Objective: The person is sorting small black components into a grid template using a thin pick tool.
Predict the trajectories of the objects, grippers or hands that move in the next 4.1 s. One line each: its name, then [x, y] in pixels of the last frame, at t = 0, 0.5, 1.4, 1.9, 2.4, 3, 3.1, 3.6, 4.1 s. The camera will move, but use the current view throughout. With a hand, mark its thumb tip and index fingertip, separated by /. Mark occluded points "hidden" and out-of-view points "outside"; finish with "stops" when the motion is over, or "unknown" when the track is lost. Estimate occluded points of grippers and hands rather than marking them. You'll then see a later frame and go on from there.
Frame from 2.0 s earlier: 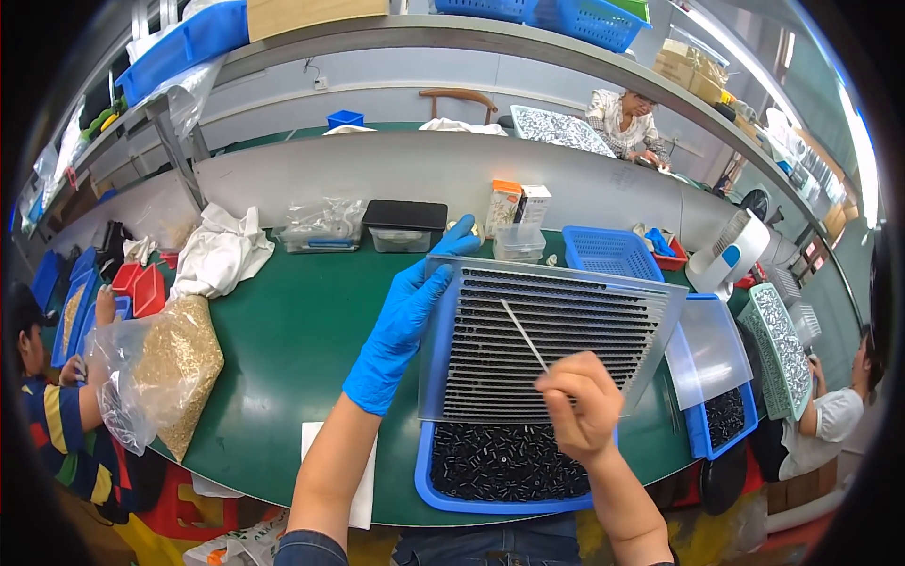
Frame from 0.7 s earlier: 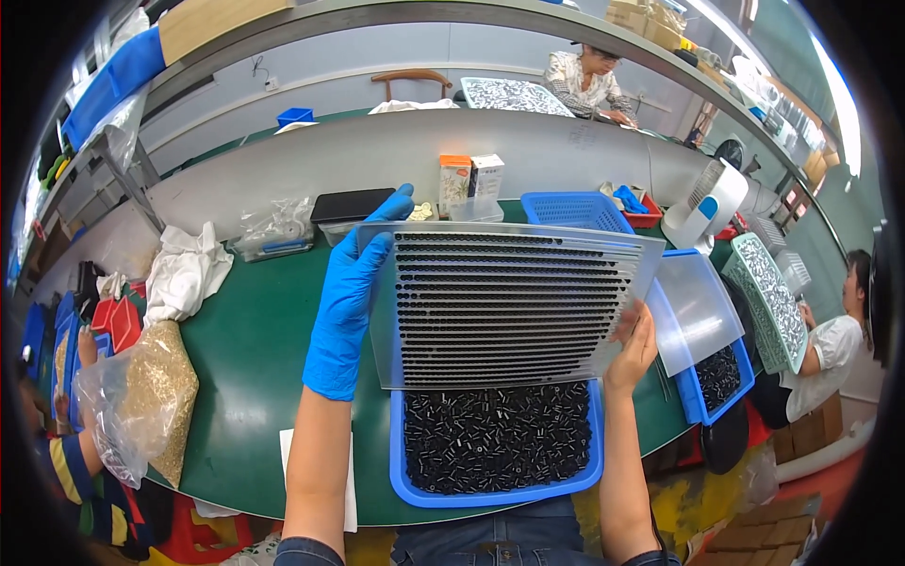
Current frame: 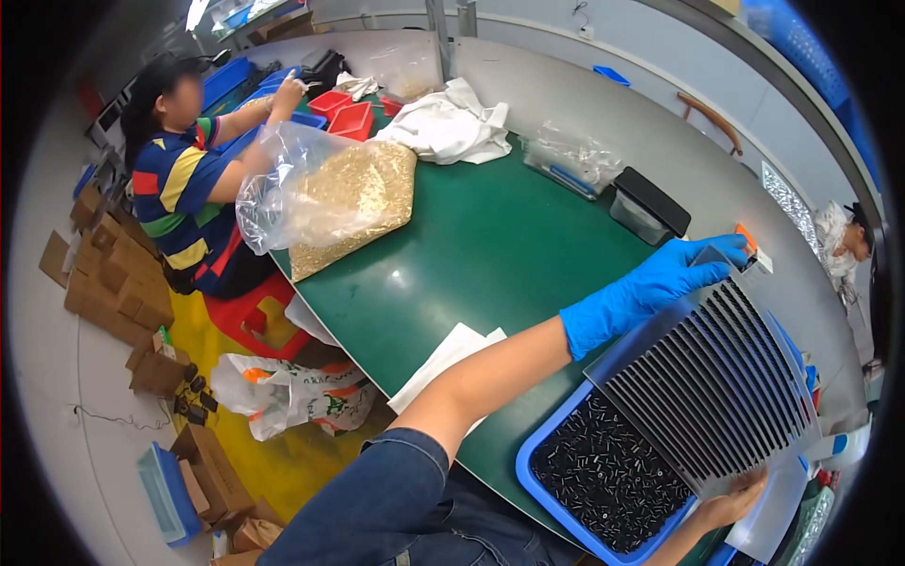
clear slotted grid template with black components: [707, 385] [707, 383] [711, 386] [709, 379] [718, 388] [727, 403] [721, 388] stops
thin metal pick tool: hidden hidden hidden hidden [717, 499] [779, 490] [790, 487] [717, 370] [736, 356]
left hand: [728, 274]/[745, 258] [732, 279]/[748, 265] [733, 281]/[749, 265] [693, 243]/[701, 222] [651, 202]/[690, 204] [712, 245]/[727, 246] [704, 242]/[723, 247] [721, 262]/[736, 265] [723, 269]/[739, 267]
right hand: [761, 486]/[765, 468] [762, 489]/[766, 470] [764, 484]/[769, 465] [748, 474]/[744, 460] [745, 478]/[745, 457] [758, 499]/[769, 480] [770, 516]/[786, 492] [705, 404]/[712, 390] [724, 393]/[731, 378]

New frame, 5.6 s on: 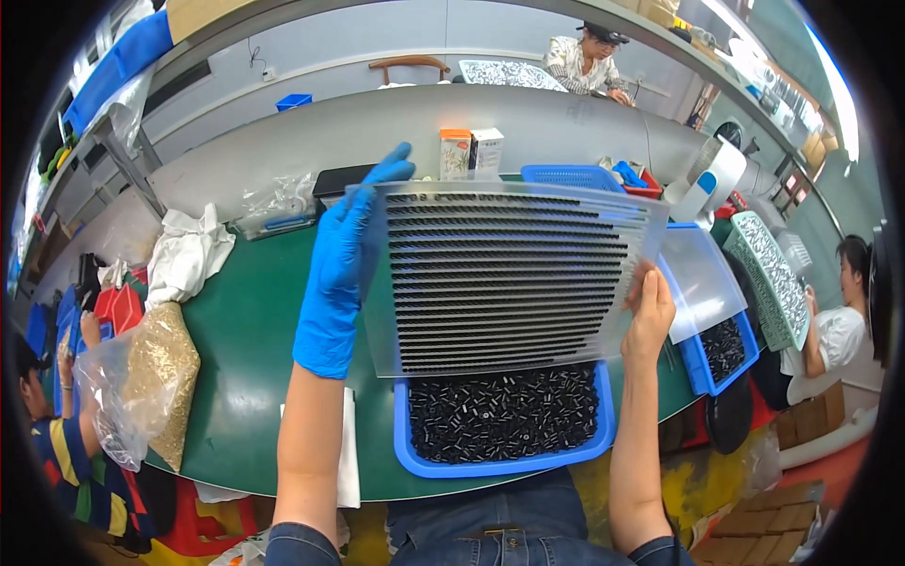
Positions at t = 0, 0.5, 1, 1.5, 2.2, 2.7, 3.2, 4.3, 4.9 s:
thin metal pick tool: hidden [695, 257] [449, 254] [520, 250] [622, 254] [583, 259] [616, 259] [504, 285] [455, 269]
right hand: [650, 271]/[635, 259] [693, 288]/[687, 255] [474, 290]/[464, 271] [546, 275]/[533, 263] [644, 272]/[632, 261] [602, 275]/[592, 265] [639, 274]/[630, 267] [518, 306]/[512, 290] [481, 295]/[466, 277]

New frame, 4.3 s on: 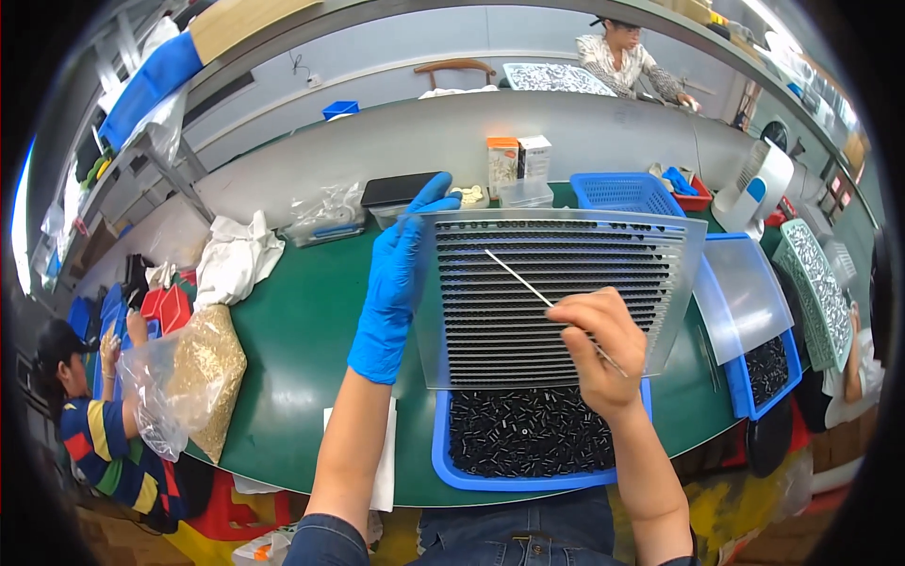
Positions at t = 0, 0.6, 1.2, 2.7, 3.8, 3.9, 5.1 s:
thin metal pick tool: [552, 306] [502, 288] [582, 287] [655, 290] [500, 299] [494, 300] [640, 301]
right hand: [564, 328]/[559, 311] [528, 315]/[514, 297] [605, 306]/[593, 290] [673, 322]/[665, 307] [530, 325]/[515, 311] [527, 325]/[513, 310] [658, 324]/[647, 308]

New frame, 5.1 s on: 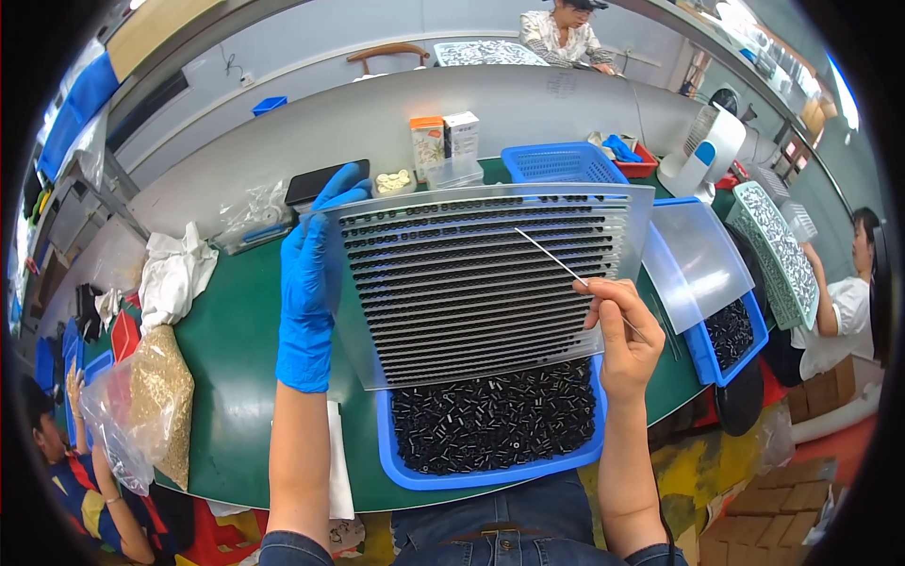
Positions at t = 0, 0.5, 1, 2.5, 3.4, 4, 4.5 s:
thin metal pick tool: [577, 277] [625, 272] [598, 277] [434, 318] [421, 303] [441, 299] [508, 290]
right hand: [599, 300]/[586, 284] [649, 297]/[635, 278] [629, 302]/[613, 284] [461, 347]/[446, 322] [450, 334]/[435, 312] [465, 326]/[450, 303] [533, 315]/[516, 294]

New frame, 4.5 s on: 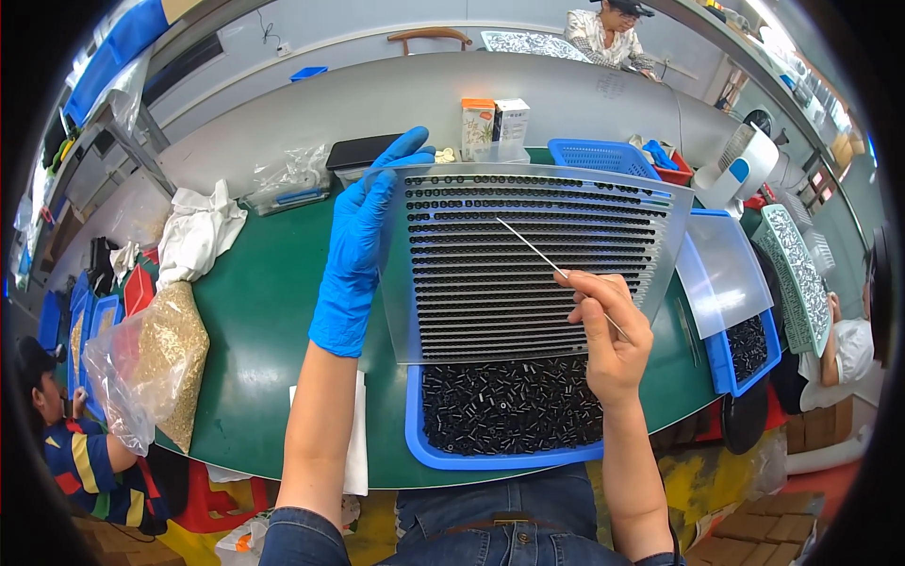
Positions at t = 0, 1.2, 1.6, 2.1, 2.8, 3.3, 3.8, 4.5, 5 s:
thin metal pick tool: [560, 272] [663, 274] [685, 278] [686, 277] [675, 275] [695, 275] [678, 278] [686, 280] [672, 286]
left hand: [389, 170]/[421, 149] [365, 172]/[385, 144] stops
right hand: [581, 298]/[567, 277] [682, 294]/[671, 277] [699, 298]/[691, 280] [701, 297]/[690, 279] [689, 294]/[678, 278] [709, 296]/[699, 279] [696, 297]/[685, 280] [701, 300]/[691, 282] [691, 306]/[677, 289]

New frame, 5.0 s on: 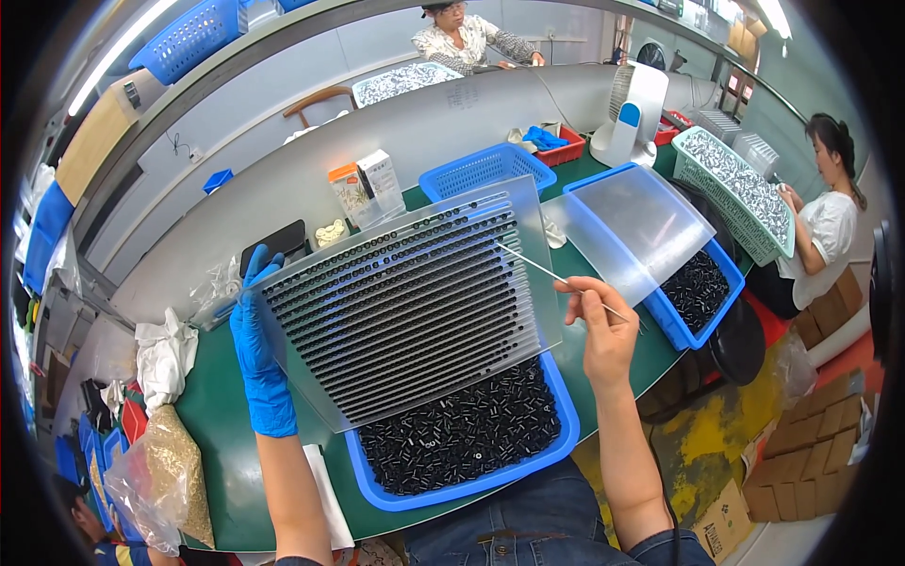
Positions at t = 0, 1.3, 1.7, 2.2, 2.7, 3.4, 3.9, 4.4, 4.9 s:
clear slotted grid template with black components: [407, 307] [411, 309] [410, 306] [411, 310] [402, 315] [409, 316] [402, 315] [390, 318] [390, 320]
thin metal pick tool: [560, 279] [524, 291] [568, 275] [531, 290] [424, 329] [511, 292] [413, 344] [342, 358] [394, 334]
left hand: [247, 288]/[258, 253] [249, 288]/[263, 254] [247, 289]/[260, 253] [251, 283]/[269, 251] [259, 281]/[275, 248] [255, 282]/[282, 258] [259, 280]/[282, 251] [262, 278]/[288, 256] [263, 278]/[290, 257]
right hand: [587, 291]/[568, 278] [542, 303]/[528, 291] [590, 287]/[575, 274] [562, 305]/[544, 292] [449, 343]/[431, 330] [531, 308]/[516, 293] [439, 359]/[423, 342] [363, 373]/[346, 357] [417, 347]/[399, 333]

